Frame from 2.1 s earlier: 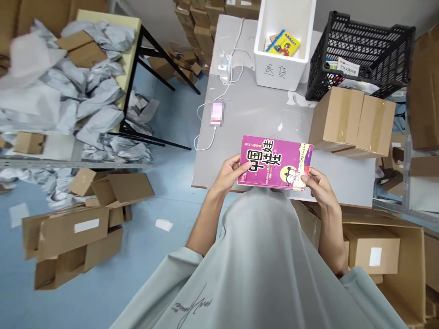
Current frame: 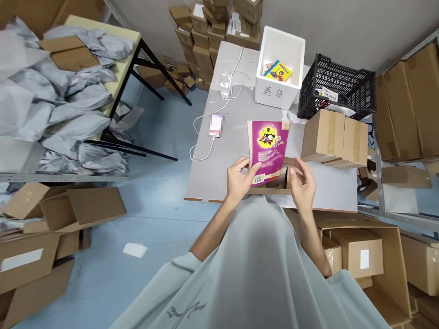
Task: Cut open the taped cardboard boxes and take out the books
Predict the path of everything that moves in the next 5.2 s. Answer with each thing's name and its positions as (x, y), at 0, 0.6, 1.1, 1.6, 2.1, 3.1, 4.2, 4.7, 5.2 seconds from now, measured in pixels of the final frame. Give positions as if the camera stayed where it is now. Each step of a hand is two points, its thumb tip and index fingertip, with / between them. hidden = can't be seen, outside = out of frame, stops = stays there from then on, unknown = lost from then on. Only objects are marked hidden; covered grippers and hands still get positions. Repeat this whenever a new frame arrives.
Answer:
magenta cartoon book: (268, 152) (285, 155) (284, 170) (284, 160) (292, 166) (292, 155) (286, 191) (277, 174) (275, 169)
left hand: (264, 163)/(260, 165) (286, 180)/(284, 170) (274, 176)/(272, 176) (279, 175)/(276, 174) (271, 171)/(268, 161) (280, 183)/(283, 173) (267, 176)/(266, 172) (256, 169)/(260, 159) (260, 162)/(257, 164)
right hand: (286, 169)/(290, 158) (287, 169)/(284, 164) (302, 171)/(294, 166) (274, 183)/(283, 164) (298, 173)/(291, 169) (288, 171)/(286, 169) (292, 189)/(291, 177) (300, 174)/(290, 167) (294, 171)/(293, 183)

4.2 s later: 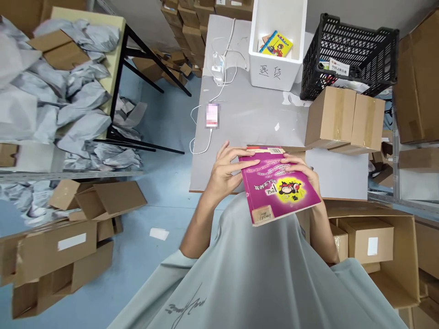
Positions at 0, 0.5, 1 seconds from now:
magenta cartoon book: (278, 186) (269, 166) (266, 162)
left hand: (257, 170)/(258, 165) (242, 163)/(250, 150) (246, 155)/(247, 156)
right hand: (284, 184)/(284, 170) (295, 166)/(285, 158) (286, 164)/(288, 177)

